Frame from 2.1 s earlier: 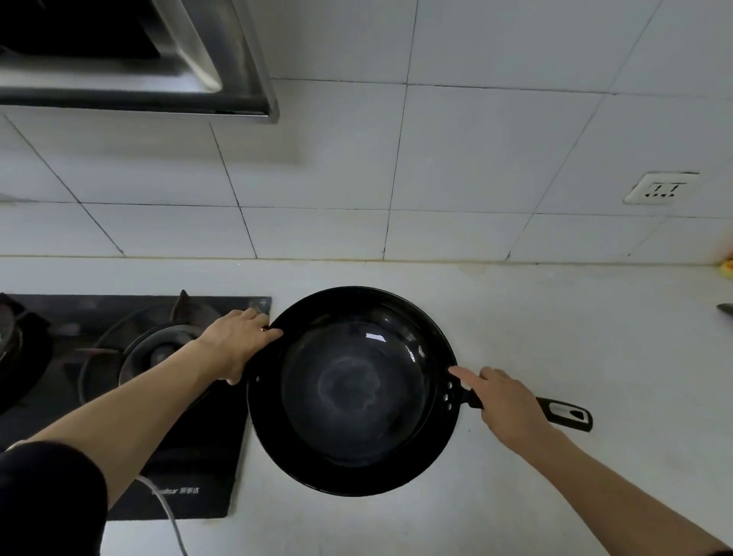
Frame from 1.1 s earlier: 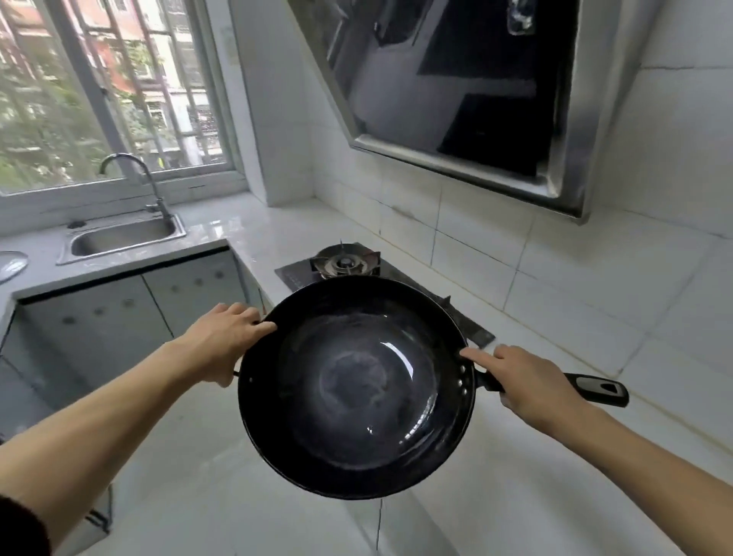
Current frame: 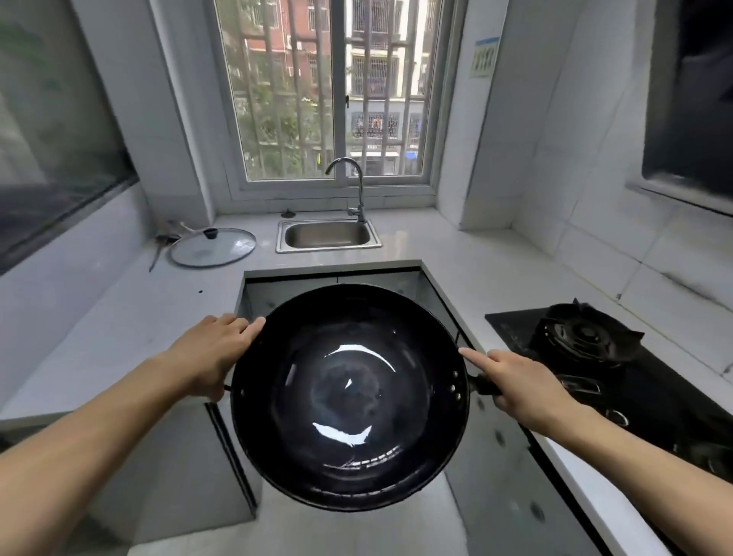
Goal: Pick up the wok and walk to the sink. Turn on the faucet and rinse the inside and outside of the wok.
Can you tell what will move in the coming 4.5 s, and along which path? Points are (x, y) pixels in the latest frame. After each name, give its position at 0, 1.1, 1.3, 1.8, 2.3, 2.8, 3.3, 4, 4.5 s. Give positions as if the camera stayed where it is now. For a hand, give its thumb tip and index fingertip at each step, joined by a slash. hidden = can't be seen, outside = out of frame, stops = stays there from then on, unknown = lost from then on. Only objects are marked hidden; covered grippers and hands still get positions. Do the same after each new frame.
black wok with long handle: (349, 397) (325, 239) (331, 231) (336, 214) (324, 211) (324, 214) (323, 221) stops
left hand: (224, 387)/(266, 309) (262, 239)/(282, 211) (272, 229)/(290, 206) (283, 215)/(296, 197) (278, 214)/(290, 196) (281, 216)/(292, 201) (282, 224)/(292, 211) stops
right hand: (506, 384)/(461, 340) (403, 238)/(383, 220) (403, 231)/(385, 216) (393, 213)/(379, 202) (378, 207)/(365, 199) (374, 210)/(360, 204) (372, 216)/(358, 213) (372, 223)/(361, 219) (358, 218)/(354, 211)

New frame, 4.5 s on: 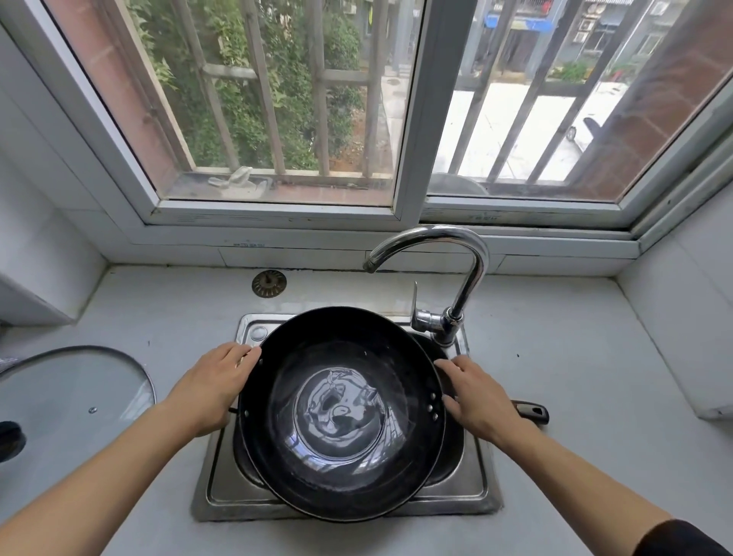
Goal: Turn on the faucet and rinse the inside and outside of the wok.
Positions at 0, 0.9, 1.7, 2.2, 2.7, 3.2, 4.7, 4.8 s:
chrome faucet lever: (416, 307) (415, 295) (407, 296) (407, 297) (407, 300) (399, 314) stops
left hand: (222, 412)/(257, 352) (212, 432)/(249, 362) (215, 419)/(250, 353) (216, 419)/(252, 352) (215, 413)/(253, 358) (205, 427)/(245, 374) (229, 423)/(258, 359) (231, 422)/(260, 358)
right hand: (442, 396)/(434, 360) (418, 323)/(408, 305) (416, 320)/(403, 310) (416, 320)/(402, 311) (421, 336)/(406, 312) (434, 387)/(415, 351) (484, 415)/(442, 372) (485, 416)/(442, 372)

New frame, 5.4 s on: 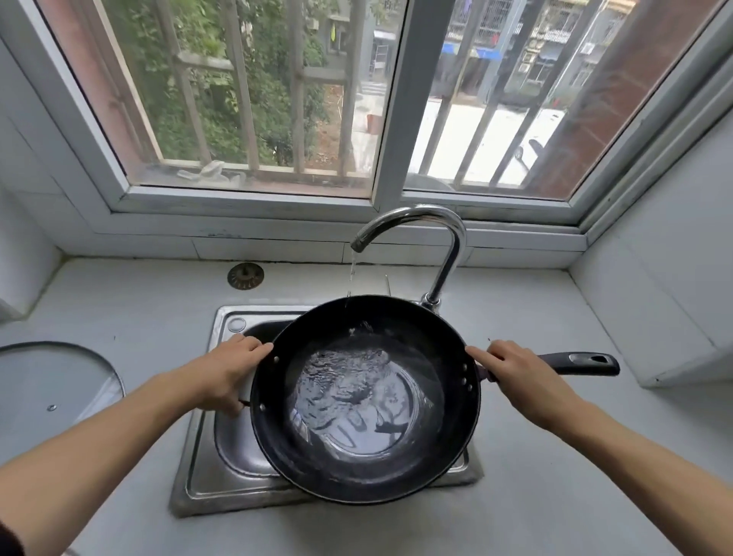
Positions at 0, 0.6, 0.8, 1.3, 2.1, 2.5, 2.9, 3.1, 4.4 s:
black wok with long handle: (365, 399) (387, 388) (389, 387) (395, 386) (401, 382) (393, 377) (382, 340) (383, 326) (348, 298)
left hand: (247, 409)/(278, 347) (268, 392)/(304, 332) (275, 384)/(307, 326) (293, 382)/(320, 325) (301, 375)/(325, 319) (289, 361)/(315, 312) (280, 331)/(297, 285) (279, 321)/(291, 276) (235, 310)/(249, 260)
right hand: (516, 382)/(470, 351) (556, 381)/(503, 348) (564, 391)/(507, 349) (574, 403)/(516, 354) (572, 422)/(516, 363) (551, 424)/(507, 361) (525, 385)/(494, 335) (519, 373)/(491, 325) (464, 346)/(449, 313)

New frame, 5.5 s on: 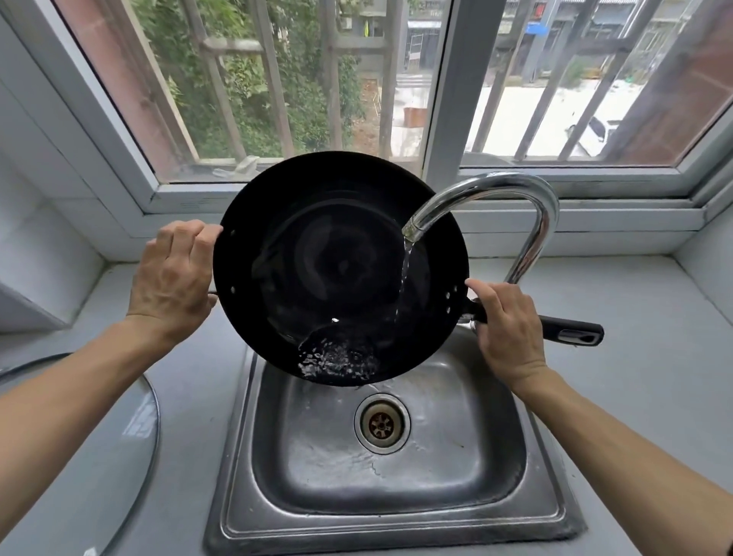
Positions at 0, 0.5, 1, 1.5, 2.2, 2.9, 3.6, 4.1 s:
black wok with long handle: (341, 268) (318, 313) (286, 331) (307, 372) (325, 427) (369, 418) (416, 411) (382, 385)
left hand: (199, 312)/(207, 236) (163, 346)/(191, 267) (117, 367)/(153, 275) (154, 373)/(201, 283) (151, 437)/(208, 350) (201, 446)/(255, 381) (276, 433)/(308, 365) (237, 389)/(272, 307)
right hand: (490, 315)/(474, 280) (476, 333)/(449, 297) (446, 348)/(416, 305) (460, 373)/(432, 326) (471, 406)/(446, 358) (538, 380)/(506, 334) (622, 372)/(587, 338) (553, 379)/(539, 355)

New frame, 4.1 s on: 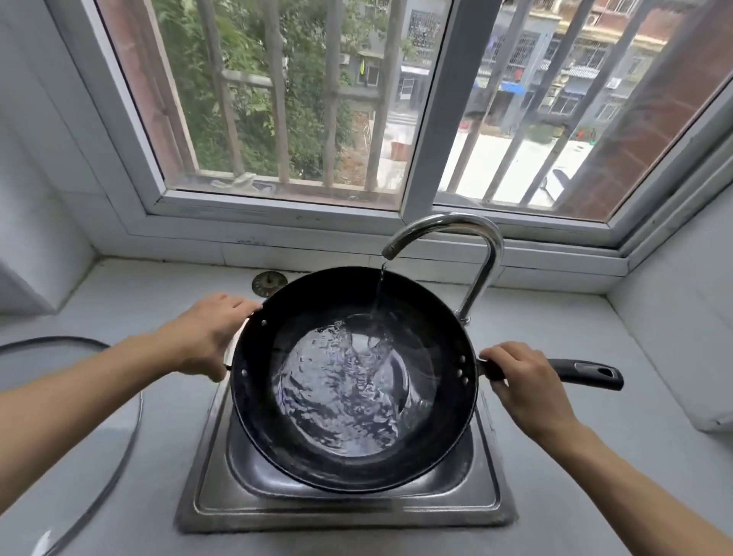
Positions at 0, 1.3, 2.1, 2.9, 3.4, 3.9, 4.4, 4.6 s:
black wok with long handle: (354, 379) (357, 440) (349, 385) (346, 378) (348, 364) (359, 362) (377, 361) (386, 361)
left hand: (226, 374)/(263, 306) (221, 424)/(213, 404) (218, 356)/(207, 353) (236, 345)/(226, 345) (241, 330)/(234, 329) (257, 316)/(248, 315) (288, 298)/(280, 293) (298, 296)/(290, 290)
right hand: (496, 384)/(485, 362) (491, 428)/(474, 400) (488, 405)/(473, 368) (467, 405)/(451, 359) (468, 396)/(450, 348) (472, 402)/(460, 354) (482, 423)/(476, 372) (489, 431)/(483, 378)

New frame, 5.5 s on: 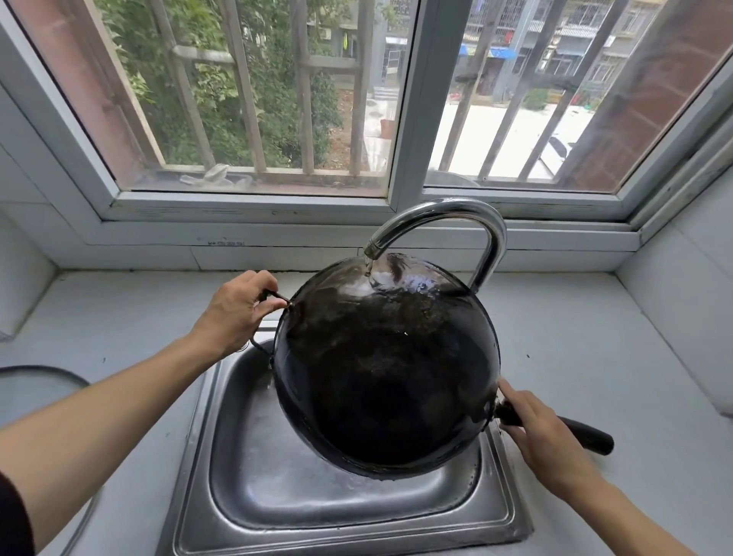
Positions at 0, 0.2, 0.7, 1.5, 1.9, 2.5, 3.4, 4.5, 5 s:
black wok with long handle: (387, 366) (372, 363) (337, 353) (308, 354) (328, 359) (363, 376) (337, 369) (346, 400) (332, 434)
left hand: (282, 302)/(273, 295) (263, 309)/(258, 303) (221, 319)/(213, 317) (184, 336)/(176, 333) (211, 322)/(202, 317) (251, 323)/(243, 318) (220, 323)/(209, 321) (213, 377)/(199, 370) (192, 418)/(166, 409)
right hand: (501, 440)/(494, 380) (494, 422)/(482, 367) (468, 384)/(449, 333) (443, 358)/(420, 315) (461, 384)/(440, 335) (491, 415)/(477, 359) (471, 396)/(454, 347) (490, 425)/(475, 410) (482, 424)/(467, 404)

